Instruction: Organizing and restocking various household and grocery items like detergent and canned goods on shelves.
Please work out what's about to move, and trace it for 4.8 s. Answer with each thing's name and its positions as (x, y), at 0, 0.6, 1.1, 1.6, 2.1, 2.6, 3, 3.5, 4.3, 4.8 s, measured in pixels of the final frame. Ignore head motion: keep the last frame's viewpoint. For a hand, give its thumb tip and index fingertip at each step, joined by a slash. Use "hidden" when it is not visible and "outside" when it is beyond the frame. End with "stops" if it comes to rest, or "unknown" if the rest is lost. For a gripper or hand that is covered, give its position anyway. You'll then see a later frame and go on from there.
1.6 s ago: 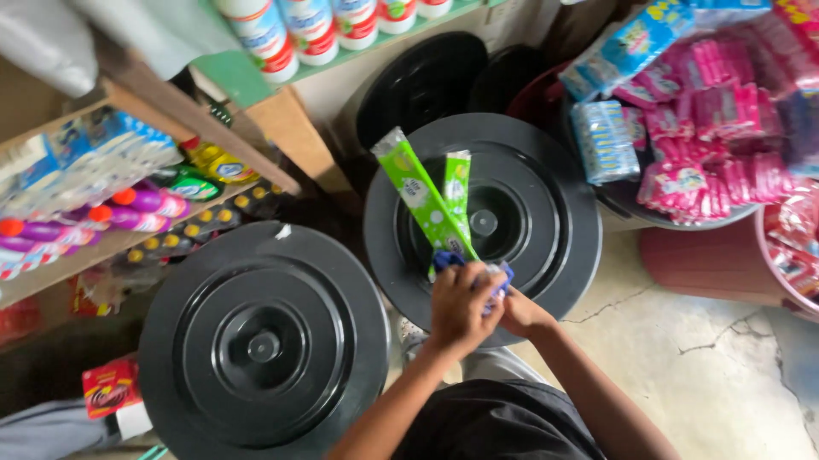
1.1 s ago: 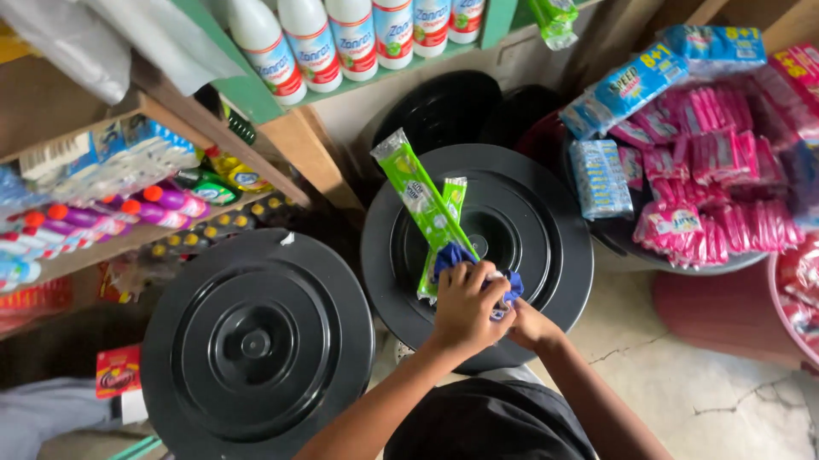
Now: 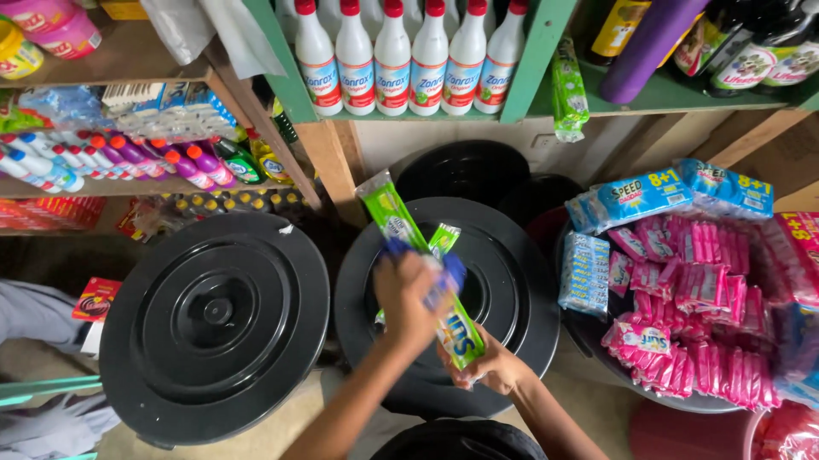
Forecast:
blue cloth: (438, 271) (368, 221) (406, 254) (446, 268) (462, 311) (468, 298) (512, 278) (460, 279) (340, 150) (321, 249)
long green Surf detergent bar pack: (420, 275) (426, 292) (417, 280) (435, 243) (479, 287) (527, 243) (534, 220) (554, 222) (396, 217) (436, 193)
left hand: (443, 292)/(442, 281) (385, 219)/(377, 215) (362, 232)/(391, 219) (432, 248)/(456, 228) (486, 314)/(485, 296) (492, 312)/(487, 289) (519, 300)/(512, 272) (489, 305)/(468, 270) (362, 166)/(356, 143) (338, 280)/(337, 241)
right hand: (465, 376)/(443, 329) (486, 386)/(454, 332) (455, 322)/(435, 337) (477, 292)/(447, 322) (500, 262)/(491, 255) (523, 242)/(520, 223) (528, 238)/(527, 221) (573, 225)/(536, 207) (371, 218)/(392, 182) (443, 106)/(431, 94)

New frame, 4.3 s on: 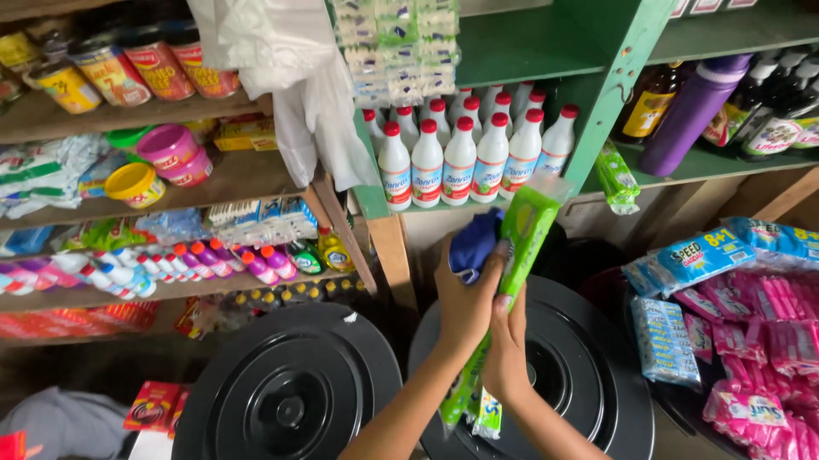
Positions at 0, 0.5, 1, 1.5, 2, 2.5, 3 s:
blue cloth: (475, 243) (456, 335) (360, 242) (424, 218) (358, 204) stops
long green Surf detergent bar pack: (504, 294) (533, 265) (414, 219) (476, 77) outside outside outside
left hand: (501, 257)/(487, 235) (483, 365)/(468, 325) (400, 240)/(366, 212) (458, 232)/(423, 187) (389, 218)/(360, 175) (376, 214)/(354, 176) (378, 212)/(357, 175)
right hand: (500, 300)/(506, 263) (580, 202)/(547, 186) (422, 327)/(440, 264) (482, 255)/(477, 236) (417, 16)/(407, 36) outside outside

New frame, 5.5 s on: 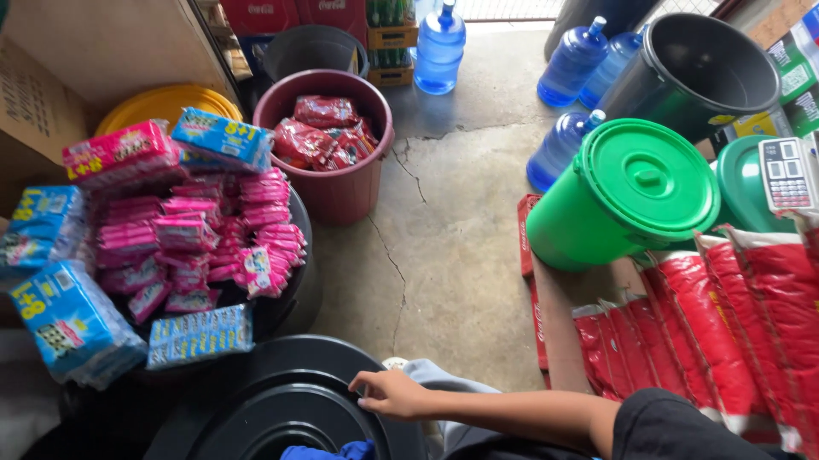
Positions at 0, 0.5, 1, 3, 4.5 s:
right hand: (365, 403)/(355, 393) (331, 370)/(323, 366) (298, 313)/(293, 309) (347, 440)/(346, 438) (353, 440)/(342, 433)

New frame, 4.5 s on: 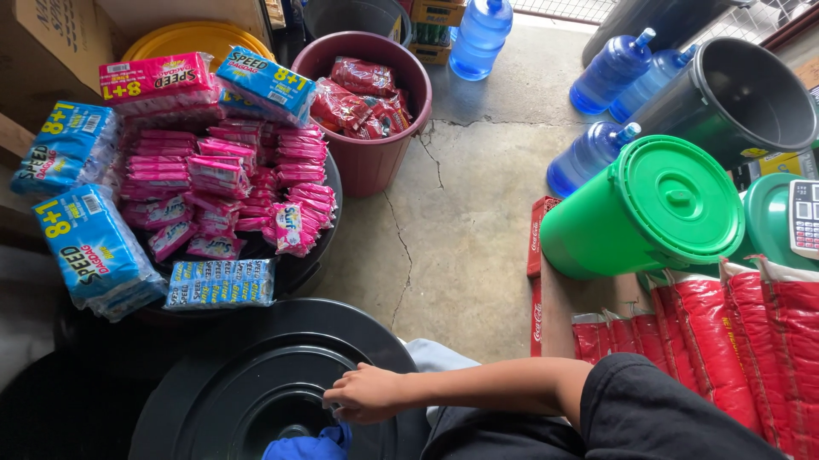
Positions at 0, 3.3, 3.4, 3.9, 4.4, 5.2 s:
blue cloth: hidden hidden hidden hidden (243, 439) (192, 432)
long green Surf detergent bar pack: hidden (343, 415) (341, 415) (339, 421) (303, 455) (255, 447)
right hand: (343, 415)/(333, 405) (331, 403)/(336, 403) (324, 401)/(332, 404) (316, 407)/(323, 409) (289, 447)/(287, 444) (265, 443)/(238, 423)

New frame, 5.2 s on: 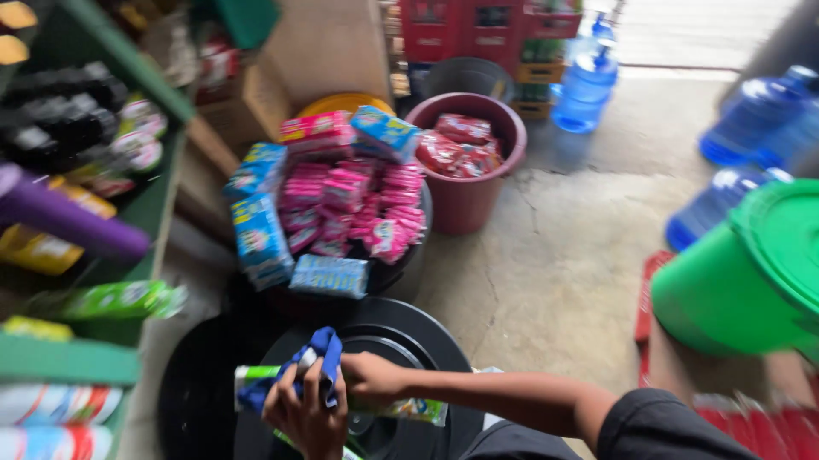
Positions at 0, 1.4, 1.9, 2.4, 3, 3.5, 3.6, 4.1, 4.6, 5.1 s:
blue cloth: (305, 368) outside outside outside outside outside outside outside outside outside
long green Surf detergent bar pack: (343, 395) outside outside outside (182, 432) (216, 420) (211, 421) (223, 391) outside outside
left hand: (338, 376)/(320, 362) outside outside outside outside (326, 443)/(294, 443) (320, 458)/(285, 457) outside outside outside
right hand: (350, 393)/(333, 374) outside outside outside (158, 430)/(173, 399) (200, 416)/(194, 389) (206, 416)/(186, 398) (218, 370)/(203, 371) outside outside

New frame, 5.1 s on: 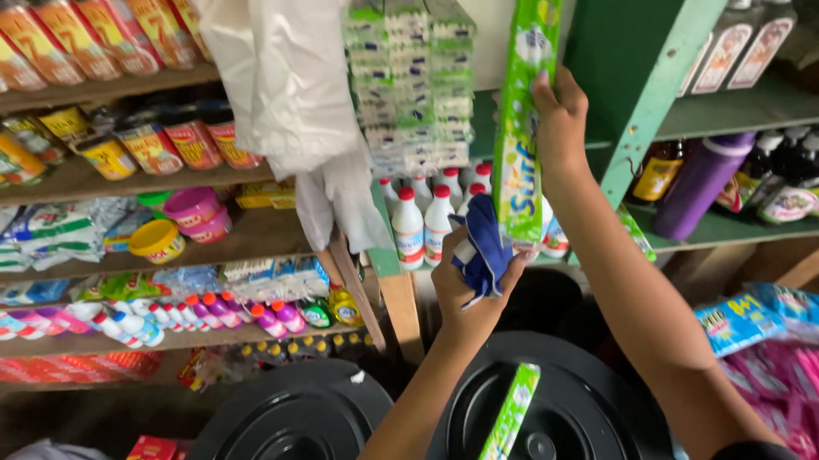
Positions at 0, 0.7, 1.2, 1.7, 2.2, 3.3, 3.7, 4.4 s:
blue cloth: (482, 245) (426, 69) (438, 26) (438, 41) (422, 179) (476, 323) (483, 431) outside
long green Surf detergent bar pack: (526, 109) (468, 38) (474, 14) (458, 13) (450, 7) hidden hidden hidden
long green Surf detergent bar pack: (509, 417) (509, 417) (509, 417) (509, 417) (509, 417) (509, 417) (537, 403) (536, 414)
left hand: (528, 253)/(487, 228) (459, 57)/(425, 53) (469, 20)/(432, 24) (455, 16)/(429, 28) (434, 173)/(416, 152) (498, 322)/(476, 297) (473, 398)/(474, 405) outside
right hand: (541, 79)/(538, 67) outside (479, 6)/outside (476, 17)/outside (466, 30)/outside (629, 280)/(619, 256) outside/(531, 456) outside

